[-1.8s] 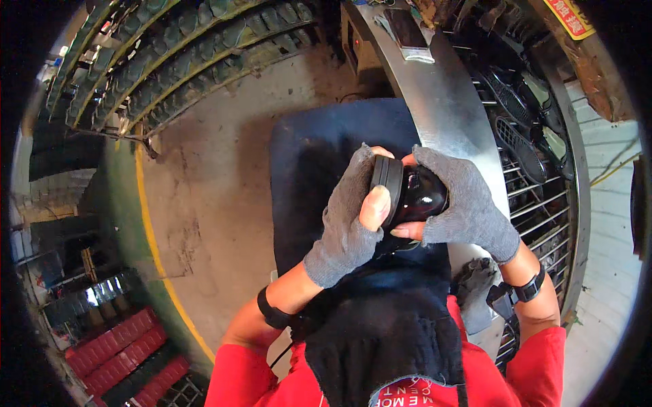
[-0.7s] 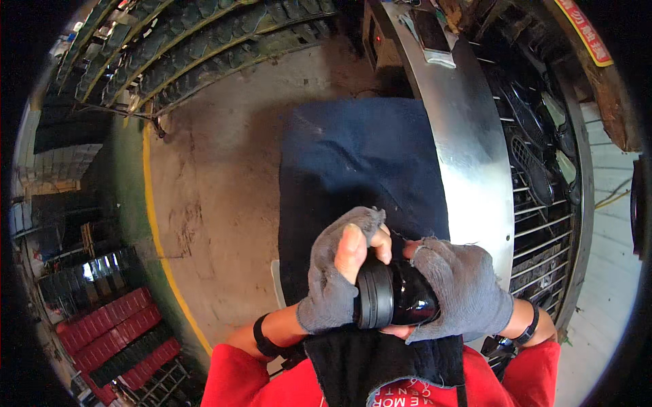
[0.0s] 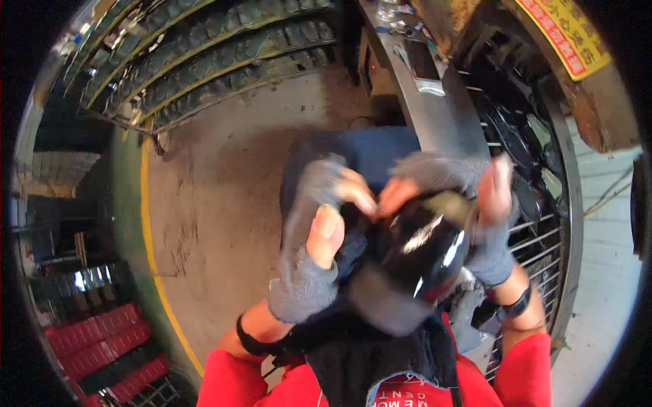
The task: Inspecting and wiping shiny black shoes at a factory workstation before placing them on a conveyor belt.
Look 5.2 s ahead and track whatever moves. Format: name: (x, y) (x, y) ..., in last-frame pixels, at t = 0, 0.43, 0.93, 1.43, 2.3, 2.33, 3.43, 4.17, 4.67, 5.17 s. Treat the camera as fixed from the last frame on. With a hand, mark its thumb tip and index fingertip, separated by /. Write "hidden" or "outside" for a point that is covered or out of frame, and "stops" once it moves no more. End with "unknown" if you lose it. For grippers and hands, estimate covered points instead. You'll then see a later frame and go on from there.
glossy black loafer with sole: (413, 259) (354, 211) (370, 228) (372, 211) (383, 212) (390, 218) (382, 156) (367, 128) (479, 153) (539, 267)
left hand: (341, 200)/(358, 198) (308, 179)/(358, 181) (308, 181)/(361, 185) (315, 202)/(355, 187) (388, 158)/(390, 136) (383, 141)/(393, 133) (359, 191)/(364, 177) (355, 174)/(397, 145) (406, 171)/(421, 172) (381, 203)/(386, 185)
right hand: (458, 194)/(393, 213) (375, 315)/(395, 288) (415, 238)/(410, 232) (390, 242)/(405, 163) (407, 198)/(365, 190) (402, 191)/(367, 192) (401, 174)/(380, 172) (426, 181)/(399, 162) (499, 189)/(478, 178) (526, 281)/(545, 261)

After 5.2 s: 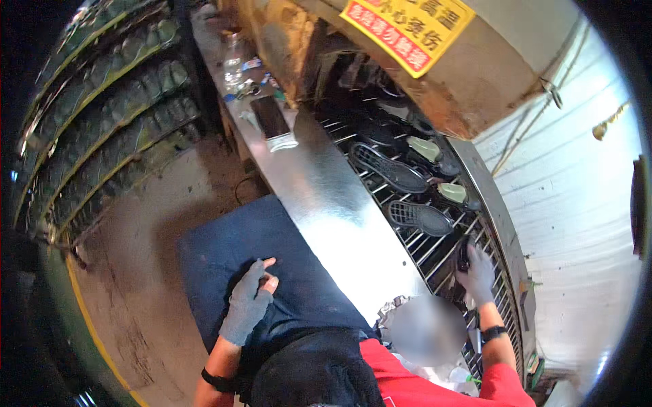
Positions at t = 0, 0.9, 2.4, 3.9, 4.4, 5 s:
glossy black loafer with sole: (465, 256) (468, 296) (468, 296) hidden hidden hidden
black rubber sole: (420, 217) (263, 267) (273, 296) (233, 285) (310, 251) (292, 270)
glossy black loafer upper on green last: (458, 195) (458, 195) (313, 284) (236, 353) (309, 301) (289, 300)
left hand: (274, 280)/(273, 262) (256, 276)/(269, 280) (265, 244)/(258, 225) (249, 371)/(197, 292) (280, 329)/(261, 258) (268, 296)/(271, 271)
right hand: (459, 272)/(470, 247) (455, 203)/(448, 210) (344, 261)/(310, 271) (283, 331)/(266, 327) (330, 290)/(317, 243) (301, 323)/(290, 266)

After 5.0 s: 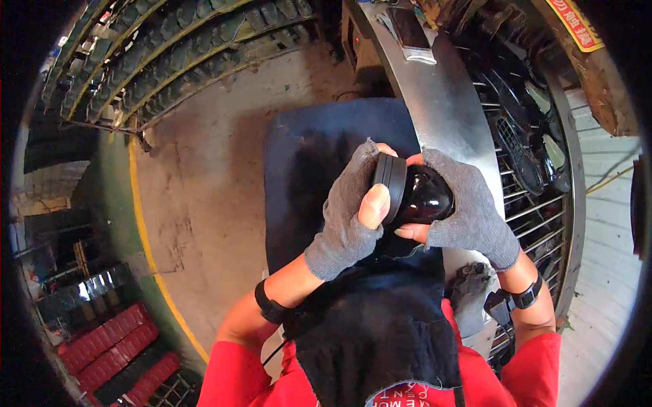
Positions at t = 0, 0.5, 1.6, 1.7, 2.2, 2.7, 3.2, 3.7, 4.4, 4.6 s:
black rubber sole: (388, 185) (374, 264) (399, 174) (385, 183) (382, 189) (382, 194) (361, 156) (340, 147) (350, 226) (354, 214)
glossy black loafer upper on green last: (423, 195) (417, 267) (360, 167) (351, 194) (355, 231) (346, 225) (373, 233) (360, 223) (363, 228) (351, 197)
left hand: (389, 187)/(391, 165) (373, 279)/(388, 224) (327, 128)/(361, 134) (311, 145)/(359, 144) (293, 172)/(350, 166) (289, 171)/(351, 177) (344, 232)/(324, 178) (360, 226)/(312, 169) (381, 84)/(394, 117) (358, 131)/(358, 109)
right hand: (402, 238)/(410, 168) (393, 313)/(409, 218) (320, 345)/(329, 288) (329, 328)/(334, 295) (385, 232)/(390, 222) (389, 254)/(382, 232) (362, 229)/(364, 112) (347, 222)/(345, 131) (416, 169)/(378, 180) (421, 225)/(393, 204)

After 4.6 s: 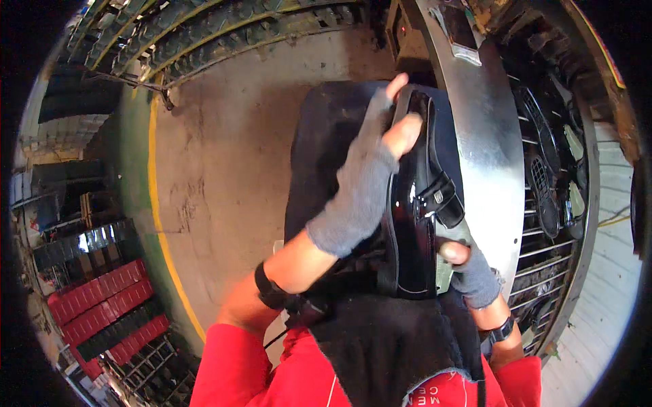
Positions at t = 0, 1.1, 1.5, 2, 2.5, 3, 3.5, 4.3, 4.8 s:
black rubber sole: (388, 209) (537, 269) (512, 317) hidden hidden hidden hidden hidden hidden
glossy black loafer upper on green last: (420, 198) (565, 268) (559, 321) (559, 321) (559, 321) hidden hidden hidden hidden
black rubber sole: (544, 196) (544, 196) (544, 196) (485, 199) (412, 177) (414, 178) (390, 229) (398, 106) (416, 111)
glossy black loafer upper on green last: (576, 207) (576, 207) (576, 207) (576, 207) (566, 226) (529, 259) (439, 227) (407, 208) (418, 207)
left hand: (414, 126)/(411, 102) (395, 160)/(406, 166) (380, 138)/(383, 135) (435, 171)/(434, 167) (405, 186)/(404, 176) (407, 144)/(403, 118) (404, 117)/(445, 125) (363, 73)/(418, 77) (388, 96)/(433, 91)
right hand: (450, 231)/(423, 204) (551, 276)/(551, 264) (523, 227)/(549, 208) (486, 230)/(510, 181) (569, 223)/(565, 216) (544, 259)/(536, 252) (476, 223)/(419, 207) (446, 187)/(401, 183) (452, 192)/(408, 179)

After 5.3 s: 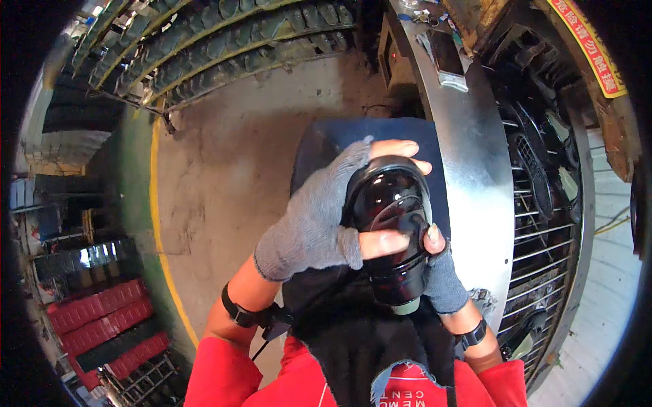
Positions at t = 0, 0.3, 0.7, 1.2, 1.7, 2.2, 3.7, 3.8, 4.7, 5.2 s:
black rubber sole: (385, 165) (348, 182) (420, 215) (417, 203) (392, 269) (388, 307) (394, 173) (395, 170) (373, 157) (367, 236)
glossy black loafer upper on green last: (392, 232) (371, 252) (441, 251) (451, 219) (437, 277) (424, 307) (363, 216) (370, 213) (382, 230) (400, 227)
left hand: (402, 253)/(403, 150) (342, 269)/(321, 153) (333, 283)/(396, 194) (415, 202)/(414, 176) (396, 298)/(408, 231) (402, 246)/(401, 271) (306, 174)/(366, 173) (306, 175)/(366, 174) (336, 221)/(370, 189) (379, 110)/(403, 108)
right hand: (432, 223)/(387, 224) (411, 247)/(381, 238) (504, 217)/(479, 194) (425, 252)/(434, 192) (403, 324)/(424, 232) (403, 343)/(418, 271) (392, 246)/(427, 174) (383, 241)/(422, 170) (374, 229)/(399, 160) (420, 195)/(383, 199)

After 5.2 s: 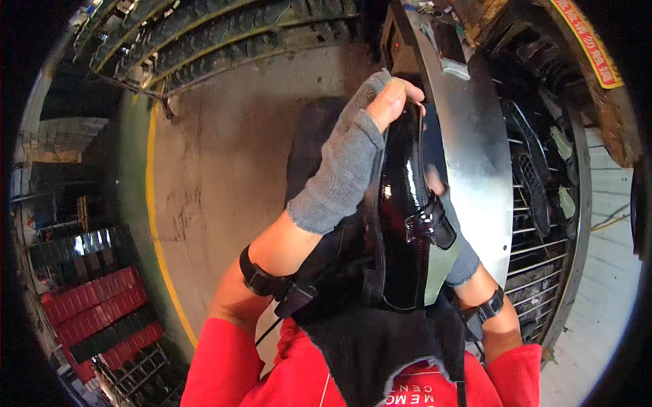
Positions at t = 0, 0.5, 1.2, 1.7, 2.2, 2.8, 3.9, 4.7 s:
black rubber sole: (373, 219) (370, 219) (505, 205) (512, 313) hidden hidden hidden hidden
glossy black loafer upper on green last: (412, 209) (399, 190) (524, 213) (527, 322) stops
black rubber sole: (535, 193) (535, 193) (535, 193) (535, 193) (504, 201) (402, 184) (384, 206) (397, 111)
glossy black loafer upper on green last: (567, 209) (567, 209) (567, 209) (567, 209) (567, 209) (555, 225) (453, 204) (402, 196)
left hand: (395, 88)/(417, 91) (401, 126)/(380, 85) (395, 152)/(411, 170) (392, 169)/(397, 173) (422, 173)/(425, 181) (390, 188)/(390, 181) (412, 138)/(407, 117) (368, 84)/(420, 95)
right hand: (426, 181)/(389, 183) (426, 197)/(406, 190) (527, 229)/(504, 215) (520, 252)/(543, 233) (489, 225)/(504, 185) (570, 225)/(559, 222) (480, 203)/(445, 196) (440, 187)/(398, 184)

